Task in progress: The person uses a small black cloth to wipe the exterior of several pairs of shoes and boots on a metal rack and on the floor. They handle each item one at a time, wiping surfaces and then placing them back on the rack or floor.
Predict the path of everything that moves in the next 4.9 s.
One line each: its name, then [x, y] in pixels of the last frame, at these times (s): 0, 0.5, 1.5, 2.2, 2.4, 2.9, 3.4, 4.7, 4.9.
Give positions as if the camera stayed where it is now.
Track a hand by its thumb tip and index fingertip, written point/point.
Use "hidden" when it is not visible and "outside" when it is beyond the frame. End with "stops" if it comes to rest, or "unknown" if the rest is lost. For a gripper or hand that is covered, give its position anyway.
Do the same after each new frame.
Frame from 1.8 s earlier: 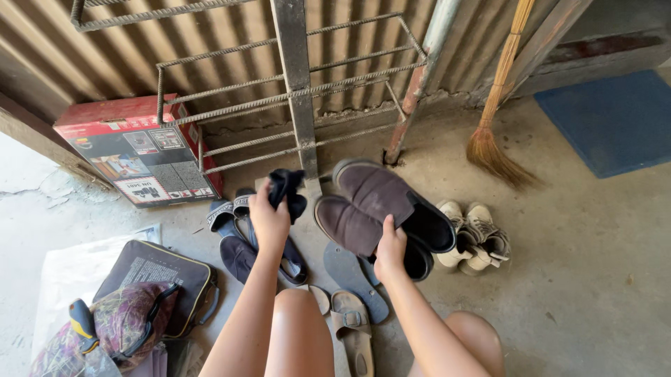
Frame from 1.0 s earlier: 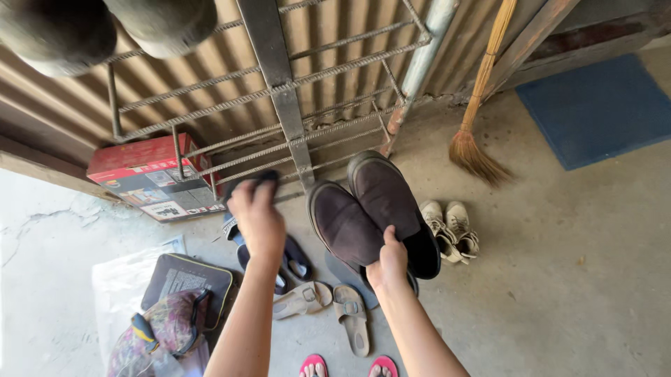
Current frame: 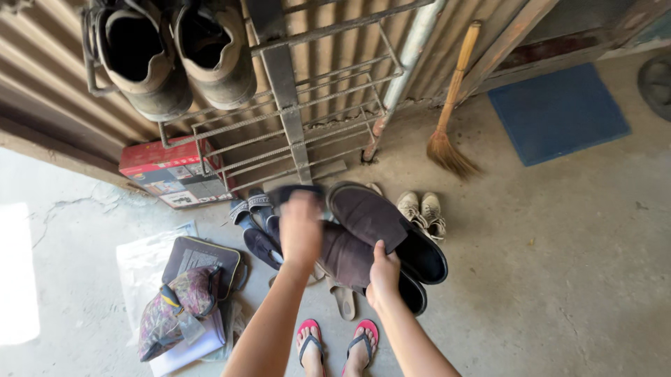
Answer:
small black cloth: [300, 195] [307, 203] [316, 257] [333, 233] [286, 269] [278, 257] [196, 298] [201, 280] [222, 258]
pair of dark brown slip-on shoes: [377, 244] [389, 246] [406, 243] [383, 201] [393, 192] [339, 198] [261, 174] [210, 137] [210, 137]
left hand: [318, 223]/[315, 205] [319, 227]/[323, 197] [318, 276]/[333, 257] [337, 268]/[345, 238] [304, 284]/[312, 260] [284, 279]/[274, 247] [197, 306]/[181, 286] [198, 284]/[187, 271] [216, 256]/[207, 247]
right hand: [381, 242]/[378, 234] [380, 261]/[382, 258] [405, 269]/[401, 260] [409, 207]/[388, 202] [411, 202]/[394, 187] [355, 202]/[337, 182] [271, 162]/[262, 154] [229, 109]/[212, 102] [277, 164]/[258, 155]

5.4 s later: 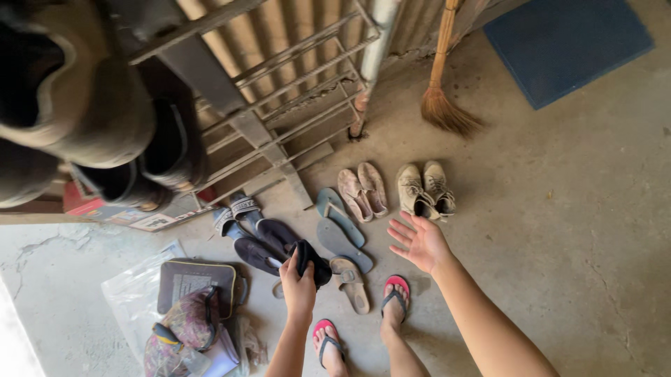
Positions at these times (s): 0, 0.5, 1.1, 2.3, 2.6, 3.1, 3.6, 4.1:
small black cloth: [311, 263] [364, 244] [372, 234] [375, 227] [372, 230] [365, 234] [375, 237] [334, 174]
beige lace-up boot: [412, 191] [412, 191] [419, 186] [402, 213] [402, 206] [407, 209] [413, 207] [417, 186]
beige lace-up boot: [438, 188] [438, 188] [450, 177] [443, 183] [445, 170] [449, 161] stops
left hand: [310, 262]/[299, 246] [364, 244]/[351, 232] [372, 232]/[363, 223] [374, 226]/[367, 218] [372, 228]/[365, 220] [365, 233]/[358, 224] [377, 240]/[373, 222] [346, 195]/[349, 172]
right hand: [413, 215]/[399, 211] [452, 217]/[444, 218] [454, 199]/[440, 200] [434, 217]/[426, 216] [433, 228]/[437, 226] [404, 232]/[412, 237] [425, 217]/[426, 215] [449, 208]/[445, 211]

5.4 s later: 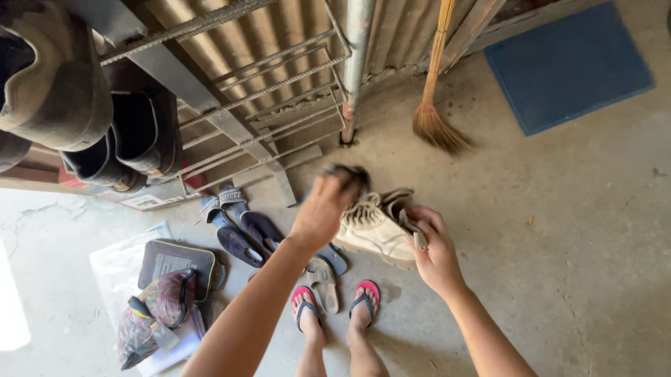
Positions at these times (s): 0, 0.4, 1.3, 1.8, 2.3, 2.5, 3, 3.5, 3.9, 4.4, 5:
small black cloth: [349, 178] [341, 203] [353, 210] [388, 184] [294, 169] [340, 177] [276, 166] [269, 179] [261, 176] [372, 182] [364, 173]
beige lace-up boot: [375, 225] [367, 225] [373, 196] [370, 199] [382, 204] [387, 201] [383, 203] [378, 205] [385, 196] [388, 191] [408, 217]
left hand: [319, 208]/[334, 184] [346, 207]/[345, 192] [369, 239]/[358, 215] [354, 208]/[369, 182] [307, 182]/[316, 153] [316, 201]/[340, 174] [288, 194]/[295, 168] [283, 198]/[286, 176] [284, 200]/[281, 169] [346, 208]/[361, 183] [353, 217]/[367, 194]
right hand: [407, 236]/[407, 221] [404, 244]/[388, 227] [387, 220]/[374, 217] [394, 237]/[385, 221] [402, 244]/[393, 216] [403, 244]/[393, 213] [411, 244]/[397, 223] [413, 246]/[404, 233] [417, 244]/[408, 228] [427, 241]/[417, 226] [427, 261]/[417, 238]

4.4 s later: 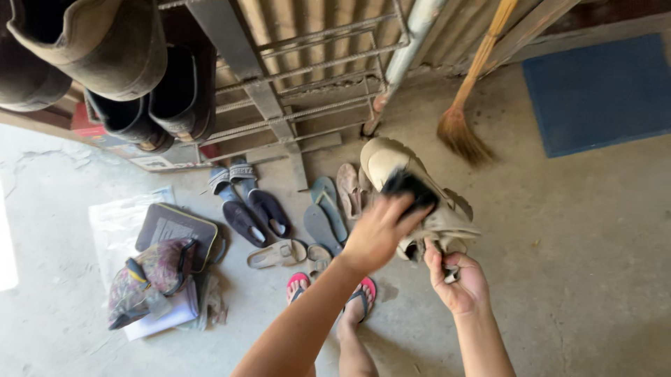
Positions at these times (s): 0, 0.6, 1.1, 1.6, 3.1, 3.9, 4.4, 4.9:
small black cloth: [410, 193] [401, 182] [339, 198] [355, 223] [360, 256] [286, 229] [290, 237] [304, 227]
beige lace-up boot: [414, 201] [432, 232] [415, 220] [392, 220] [387, 193] [391, 116] [321, 15] outside
left hand: [378, 214]/[399, 192] [382, 224]/[401, 203] [335, 217]/[340, 203] [359, 228]/[357, 201] [358, 253]/[363, 239] [280, 237]/[289, 213] [283, 249]/[291, 228] [300, 242]/[304, 220]
right hand: [446, 258]/[437, 242] [446, 280]/[438, 254] [432, 269]/[425, 243] [395, 240]/[371, 243] [407, 218]/[412, 215] [412, 175]/[417, 164] [346, 45]/[351, 35] outside

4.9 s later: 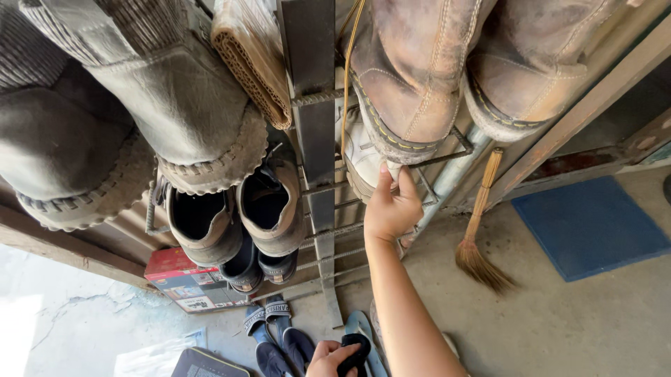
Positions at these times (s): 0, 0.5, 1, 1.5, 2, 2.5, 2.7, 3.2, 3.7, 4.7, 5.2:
small black cloth: [354, 353] [364, 351] outside [415, 375] outside outside [399, 376] [451, 368] [471, 365] [392, 306] [408, 336]
beige lace-up boot: [369, 168] [379, 186] stops
beige lace-up boot: [447, 368] [447, 368] [447, 368] [447, 368] [453, 352] [453, 356] [453, 361] [455, 358] [449, 332] [415, 342] [409, 340]
left hand: [351, 371]/[354, 346] [363, 367]/[364, 337] outside/[394, 360] [415, 375]/[409, 359] outside/[392, 365] outside/[388, 365] [398, 375]/[392, 363] outside/[453, 360] [434, 366]/[446, 347] [363, 317]/[371, 306] [405, 370]/[420, 342]
right hand: [384, 165]/[391, 160] [383, 210]/[410, 187] [482, 362]/[484, 361] outside outside outside outside outside outside/[485, 365] outside/[455, 373] [435, 363]/[435, 354]

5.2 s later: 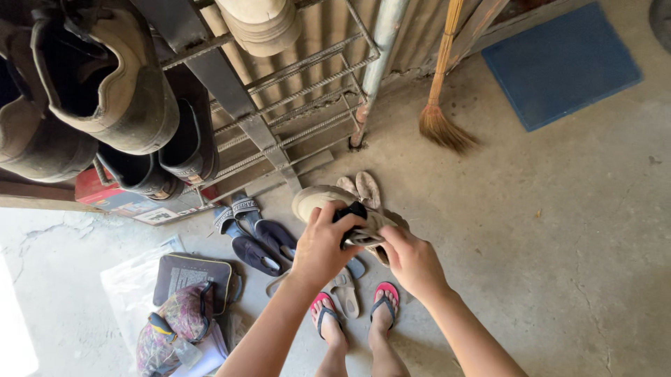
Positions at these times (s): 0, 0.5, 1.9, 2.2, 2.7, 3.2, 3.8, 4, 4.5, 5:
small black cloth: [351, 218] [347, 221] [346, 212] [315, 208] [326, 214] [269, 222] [301, 237] [313, 242] [326, 225] [284, 185]
beige lace-up boot: [356, 222] [363, 208] [378, 221] [368, 231] [375, 236] [386, 254] [370, 237] [352, 232] [366, 234] [388, 207]
left hand: [351, 250]/[364, 222] [344, 253]/[359, 240] [311, 233]/[325, 211] [290, 232]/[301, 209] [313, 247]/[325, 222] [285, 236]/[287, 211] [353, 252]/[347, 252] [340, 249]/[334, 244] [339, 245]/[330, 215] [308, 207]/[310, 179]
right hand: [386, 239]/[385, 230] [386, 236]/[371, 241] [399, 262]/[389, 259] [392, 269]/[383, 269] [396, 281]/[383, 282] [403, 294]/[391, 282] [399, 263]/[385, 264] [417, 244]/[417, 237] [376, 245]/[377, 230] [388, 222]/[399, 205]

